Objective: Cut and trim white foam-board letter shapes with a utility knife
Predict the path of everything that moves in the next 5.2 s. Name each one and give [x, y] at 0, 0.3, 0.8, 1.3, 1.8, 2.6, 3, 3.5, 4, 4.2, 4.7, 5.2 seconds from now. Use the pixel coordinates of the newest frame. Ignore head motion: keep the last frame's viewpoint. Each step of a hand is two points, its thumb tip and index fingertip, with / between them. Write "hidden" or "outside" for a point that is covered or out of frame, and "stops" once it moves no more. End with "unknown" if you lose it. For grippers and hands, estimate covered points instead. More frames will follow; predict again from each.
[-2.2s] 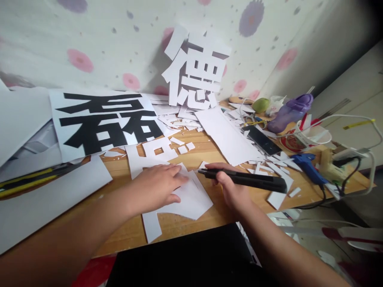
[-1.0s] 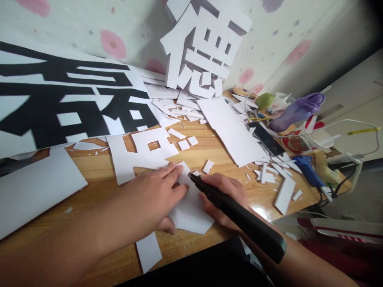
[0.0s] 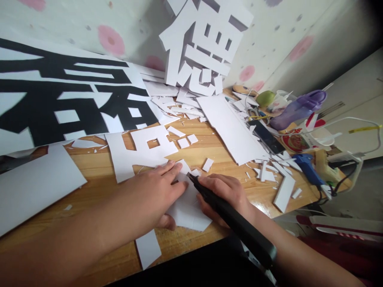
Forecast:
black utility knife: [233, 218] [233, 222] [235, 227] [240, 232] [242, 237] [238, 201] [233, 208] [241, 220] [242, 224] [246, 219] [239, 163] [238, 155]
right hand: [201, 197]/[196, 185] [202, 200]/[196, 188] [205, 204]/[197, 191] [210, 208]/[199, 194] [209, 211]/[200, 196] [199, 183]/[198, 175] [196, 186]/[194, 178] [201, 194]/[198, 188] [202, 197]/[199, 191] [208, 195]/[206, 188] [221, 174]/[212, 158] [218, 168]/[213, 159]

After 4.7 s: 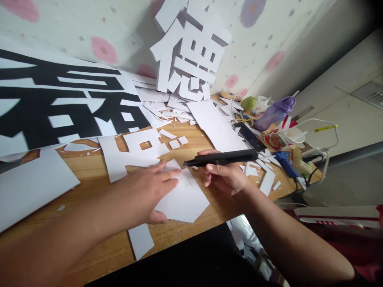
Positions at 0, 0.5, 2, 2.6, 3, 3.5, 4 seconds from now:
black utility knife: [221, 159] [220, 152] [215, 156] [215, 155] [215, 154] [238, 151] [204, 188]
right hand: [206, 168]/[199, 156] [204, 164]/[201, 157] [190, 164]/[199, 168] [191, 165]/[201, 167] [193, 164]/[201, 166] [216, 152]/[214, 149] [188, 176]/[181, 167]

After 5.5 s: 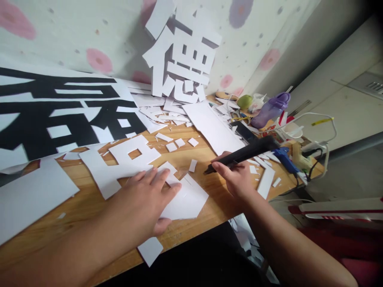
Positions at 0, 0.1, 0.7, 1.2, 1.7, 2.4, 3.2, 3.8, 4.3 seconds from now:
black utility knife: [242, 154] [236, 157] [205, 162] [199, 179] [200, 196] [217, 183] [217, 188] [222, 194] [233, 202]
left hand: [165, 216]/[176, 187] [165, 215]/[176, 187] [170, 220]/[176, 186] [171, 224]/[176, 185] [171, 223]/[176, 185] [171, 221]/[181, 186] [170, 219]/[181, 185] [168, 218]/[179, 187] [167, 215]/[180, 186]
right hand: [211, 165]/[213, 166] [209, 164]/[213, 163] [183, 168]/[192, 161] [181, 179]/[187, 173] [185, 188]/[186, 186] [194, 184]/[193, 175] [194, 189]/[192, 179] [200, 192]/[196, 182] [207, 198]/[203, 188]

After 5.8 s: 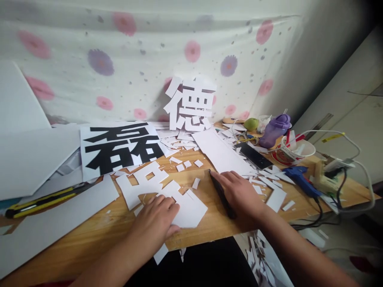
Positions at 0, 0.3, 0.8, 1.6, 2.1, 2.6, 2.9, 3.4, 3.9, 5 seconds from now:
black utility knife: [222, 195] [234, 198] stops
white foam-board character with two square holes: [160, 197] [167, 200] [179, 169] [156, 167] [158, 156] [171, 144] [170, 144] [159, 142] [147, 142] [159, 141]
narrow white foam strip: hidden hidden [205, 194] [194, 209] [194, 202] [198, 189] [197, 190] [192, 183] [185, 183] [190, 184]
left hand: [173, 226]/[177, 214] [175, 232]/[179, 219] [168, 257]/[177, 251] [175, 209]/[166, 175] [174, 193]/[167, 167] [187, 174]/[175, 154] [187, 171]/[175, 153] [175, 167]/[166, 151] [162, 170]/[161, 158] [176, 168]/[167, 156]
right hand: [225, 186]/[210, 175] [201, 204]/[196, 190] [220, 200]/[214, 202] [206, 195]/[201, 207] [204, 185]/[198, 196] [212, 165]/[206, 178] [210, 166]/[206, 180] [199, 169]/[195, 184] [182, 177]/[174, 192] [200, 157]/[194, 172]

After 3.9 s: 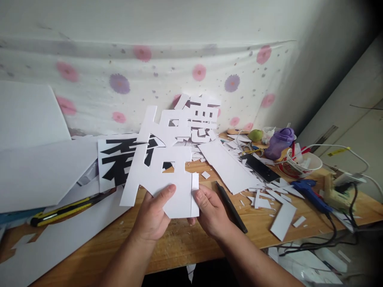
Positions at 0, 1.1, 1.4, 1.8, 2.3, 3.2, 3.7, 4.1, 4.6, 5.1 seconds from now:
black utility knife: [231, 207] [231, 207] [231, 207] [231, 207] [231, 207] [231, 207] [227, 200] [224, 195] [221, 189] [237, 202]
white foam-board character with two square holes: [163, 157] [172, 156] [170, 158] [154, 157] [128, 162] [174, 245] [158, 258] [158, 258] [157, 252] [162, 238]
narrow white foam strip: [195, 195] [196, 196] [199, 196] [191, 191] [210, 158] [210, 154] stops
small rectangular foam scrap: [204, 195] [204, 195] [204, 195] [204, 195] [204, 195] [204, 197] [204, 197] [203, 190] [203, 182] [203, 182]
left hand: [179, 184]/[175, 172] [191, 182]/[179, 169] [187, 188]/[176, 172] [171, 190]/[169, 181] [152, 189]/[141, 175] unknown
right hand: [196, 191]/[188, 205] [212, 172]/[205, 186] [210, 175]/[203, 187] [196, 173]/[193, 189] [217, 144]/[211, 156] [211, 202]/[207, 204] [211, 198]/[203, 195] [203, 195]/[197, 189] [219, 202]/[218, 187] [229, 187]/[221, 183]

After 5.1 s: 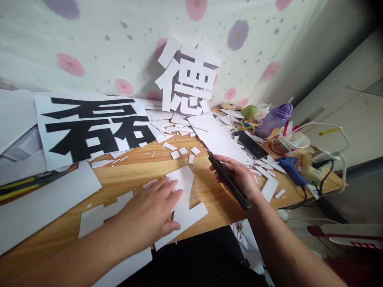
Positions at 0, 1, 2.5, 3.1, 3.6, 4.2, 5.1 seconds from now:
black utility knife: [230, 180] [223, 163] [196, 188] [196, 191] [198, 195] [204, 203] [243, 203]
left hand: [173, 224]/[181, 196] [168, 199]/[175, 189] [170, 218]/[175, 189] [171, 219]/[173, 191] [172, 215]/[173, 193] [174, 212]/[170, 195] [164, 210]/[173, 195]
right hand: [222, 165]/[213, 160] [210, 164]/[208, 152] [181, 183]/[180, 172] [182, 187]/[178, 176] [184, 189]/[180, 178] [188, 197]/[184, 185] [217, 189]/[220, 172]

